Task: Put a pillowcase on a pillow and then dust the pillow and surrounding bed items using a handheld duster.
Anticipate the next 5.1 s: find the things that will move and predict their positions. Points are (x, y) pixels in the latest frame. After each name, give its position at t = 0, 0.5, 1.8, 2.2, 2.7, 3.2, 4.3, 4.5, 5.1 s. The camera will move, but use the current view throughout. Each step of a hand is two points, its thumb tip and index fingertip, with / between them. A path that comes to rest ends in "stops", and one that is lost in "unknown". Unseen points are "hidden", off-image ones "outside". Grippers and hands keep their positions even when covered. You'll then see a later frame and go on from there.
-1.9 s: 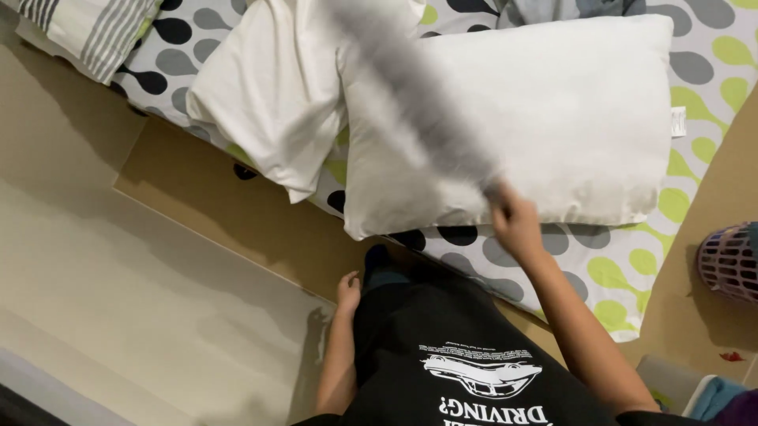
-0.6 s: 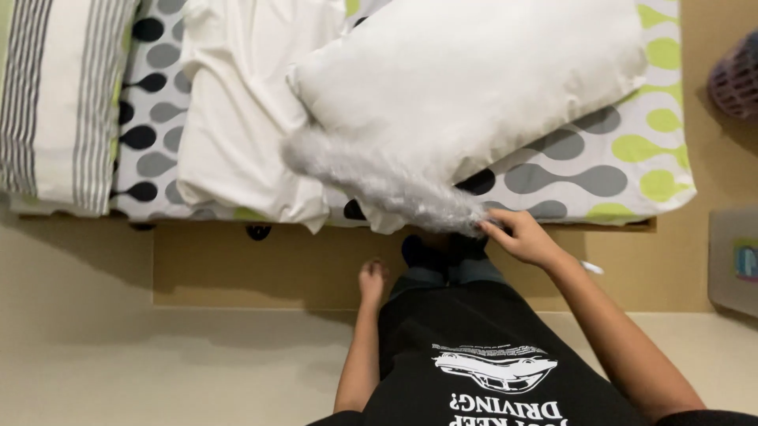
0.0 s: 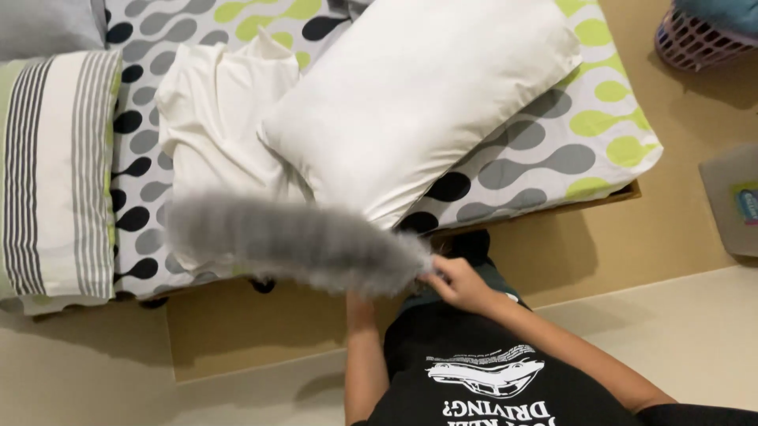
gray fluffy duster: (314, 245) (573, 146) (386, 176) (629, 65) (414, 127) (424, 29) outside outside outside
white pillow: (415, 95) (407, 130) (408, 130) (401, 122) (411, 130) (402, 130) (378, 131) (370, 126) (321, 26)
left hand: (338, 213)/(350, 214) (324, 251)/(340, 243) (358, 221)/(324, 212) (355, 213)/(324, 204) (357, 217)/(326, 208) (355, 220)/(325, 211) (258, 206)/(267, 219) (258, 197)/(274, 210) (182, 153)/(195, 145)
right hand: (429, 266)/(423, 259) (538, 199)/(535, 211) (462, 193)/(462, 193) (591, 122)/(583, 133) (501, 123)/(490, 113) (482, 93)/(476, 91) (500, 40)/(521, 54) (480, 55)/(507, 60) outside

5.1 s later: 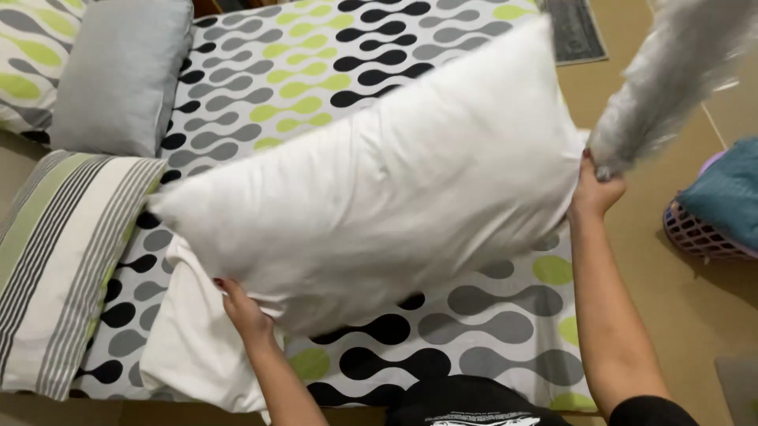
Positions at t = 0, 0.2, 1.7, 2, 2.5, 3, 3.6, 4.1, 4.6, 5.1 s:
gray fluffy duster: (657, 83) (693, 74) (412, 284) (564, 215) (390, 312) (667, 272) (570, 207) (447, 281) (678, 286) (396, 349)
white pillow: (385, 189) (387, 160) (449, 233) (458, 233) (461, 229) (451, 232) (438, 238) (443, 235) (444, 229) (461, 230)
left hand: (220, 281)/(234, 267) (216, 277)/(232, 252) (368, 325)/(323, 317) (414, 339)/(356, 305) (422, 335)/(356, 308) (414, 334)/(349, 308) (409, 336)/(345, 307) (405, 334)/(344, 303) (398, 350)/(357, 355) (361, 338)/(379, 335)
right hand: (587, 151)/(597, 153) (604, 115)/(604, 123) (497, 318)/(499, 315) (597, 293)/(597, 294) (472, 350)/(466, 345) (634, 285)/(626, 293) (594, 282)/(589, 291) (525, 337)/(524, 329) (645, 332)/(642, 339) (494, 359)/(492, 352)

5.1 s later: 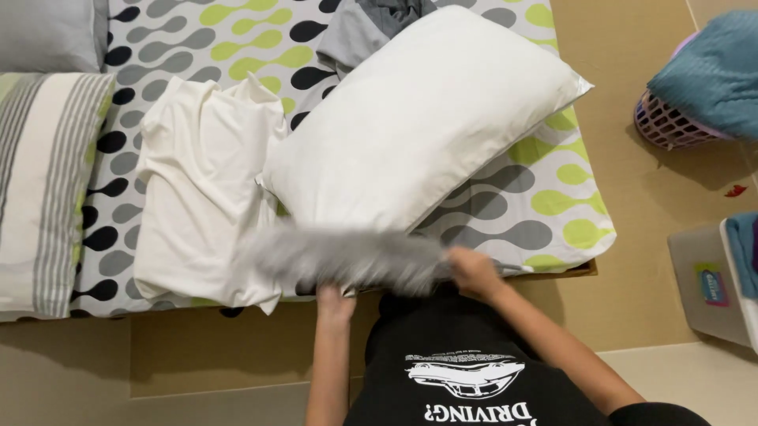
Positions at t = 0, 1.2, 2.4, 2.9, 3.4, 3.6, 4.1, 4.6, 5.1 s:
gray fluffy duster: (361, 260) (599, 169) (317, 321) (260, 220) (236, 153) (338, 168) (159, 212) (147, 234) (199, 248)
white pillow: (415, 128) (411, 168) (401, 162) (383, 167) (387, 157) (385, 155) (395, 150) (395, 158) (390, 165)
left hand: (324, 251)/(343, 248) (334, 307)/(330, 318) (336, 325)/(352, 319) (325, 305)/(317, 296) (260, 234)/(253, 235) (292, 234)/(284, 213) (195, 268)/(200, 287) (199, 288)/(197, 293) (213, 303)/(207, 303)
right hand: (456, 259)/(454, 253) (575, 220)/(565, 227) (373, 318)/(386, 311) (346, 286)/(352, 281) (369, 218)/(365, 195) (397, 225)/(393, 200) (412, 231)/(411, 206) (407, 230)/(407, 205) (405, 226)/(404, 201)

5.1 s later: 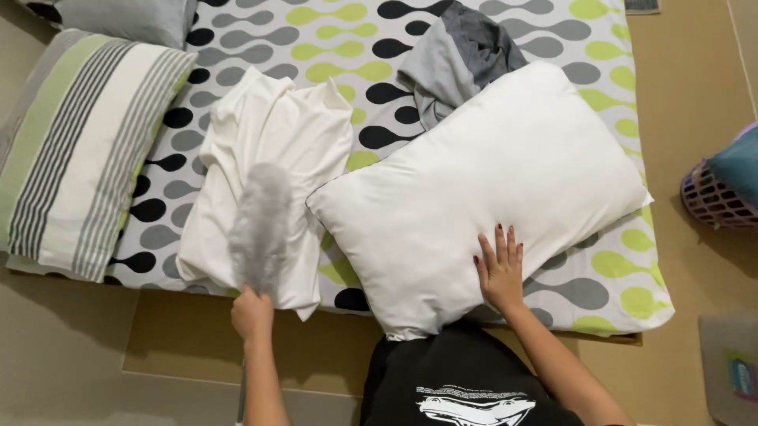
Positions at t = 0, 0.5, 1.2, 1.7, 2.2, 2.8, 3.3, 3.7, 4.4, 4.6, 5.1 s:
gray fluffy duster: (261, 237) (275, 225) (327, 185) (626, 165) (567, 117) (643, 124) (571, 100) (480, 188) (457, 232) (651, 185) (499, 247)
white pillow: (480, 195) (479, 203) (500, 194) (480, 195) (468, 210) (474, 193) (473, 190) (474, 192) (485, 192) (467, 207) (486, 201)
left hand: (264, 294)/(257, 292) (272, 276)/(271, 273) (330, 258)/(340, 281) (454, 272)/(448, 244) (431, 244)/(442, 216) (433, 272)/(446, 249) (421, 278)/(439, 253) (419, 278)/(434, 254) (414, 265)/(429, 243) (409, 264)/(419, 242) (427, 269)/(410, 230)
right hand: (475, 257)/(480, 232) (475, 261)/(478, 236) (461, 260)/(475, 230) (581, 202)/(596, 204) (591, 162)/(616, 126) (635, 142)/(641, 130) (608, 128)/(601, 124) (552, 183)/(522, 175) (530, 239)/(498, 222) (630, 225)/(643, 197) (554, 287)/(544, 254)

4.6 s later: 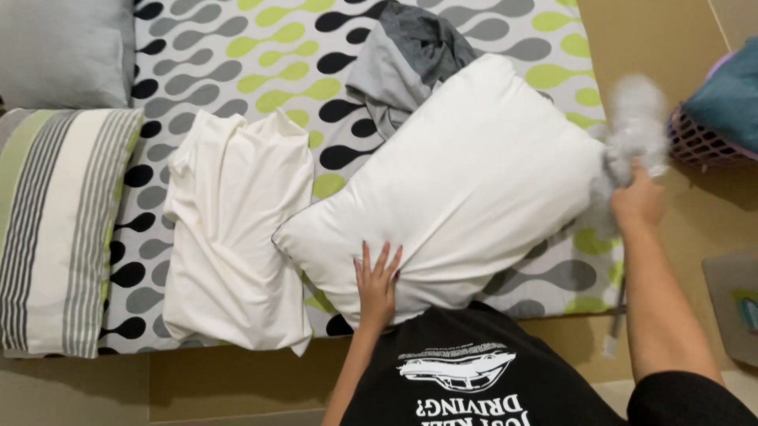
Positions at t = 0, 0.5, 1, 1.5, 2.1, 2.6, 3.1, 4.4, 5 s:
gray fluffy duster: (634, 142) (489, 235) (560, 192) (398, 236) (374, 297) (375, 345) (393, 371) (461, 223) (505, 185)
white pillow: (448, 199) (467, 188) (438, 189) (438, 189) (438, 189) (438, 189) (438, 189) (407, 206) (391, 217)
left hand: (396, 271)/(402, 248) (416, 272)/(391, 236) (349, 340)/(339, 334) (381, 382)/(390, 388) (375, 389)/(380, 388) (361, 367)/(372, 367) (358, 360)/(359, 363) (305, 334)/(320, 315) (273, 350)/(279, 337)
right hand: (618, 187)/(627, 155) (549, 266)/(532, 235) (562, 262)/(565, 231) (473, 275)/(450, 263) (459, 330)/(431, 324) (464, 362)/(429, 356) (456, 380)/(426, 373) (494, 296)/(495, 268) (506, 255)/(511, 221)

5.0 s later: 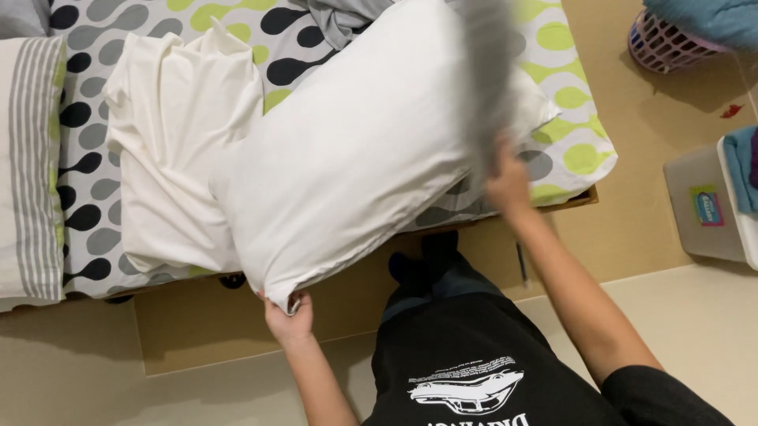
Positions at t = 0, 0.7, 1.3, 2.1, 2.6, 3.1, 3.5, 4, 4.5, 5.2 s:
gray fluffy duster: (488, 89) (569, 112) (383, 130) (540, 23) outside (487, 17) stops
white pillow: (373, 148) (381, 150) (361, 141) (349, 140) (351, 132) (361, 152) (381, 145) (437, 167) (550, 249) (637, 254)
left hand: (263, 291)/(269, 278) (293, 308)/(300, 308) (285, 238)/(258, 240) (277, 234)/(252, 238) (277, 238)/(252, 240) (239, 242)/(238, 250) (251, 207)/(257, 223) (298, 146)/(292, 148) (470, 146)/(450, 150) (627, 132)/(592, 131)
right hand: (493, 174)/(496, 134) (554, 178)/(569, 141) (432, 168)/(423, 154) (531, 85)/(550, 53) (463, 41)/(479, 6) (456, 72)/(488, 61) (491, 69)/(498, 77) (594, 227)/(575, 249) (669, 369)/(636, 376) (731, 386)/(697, 389)

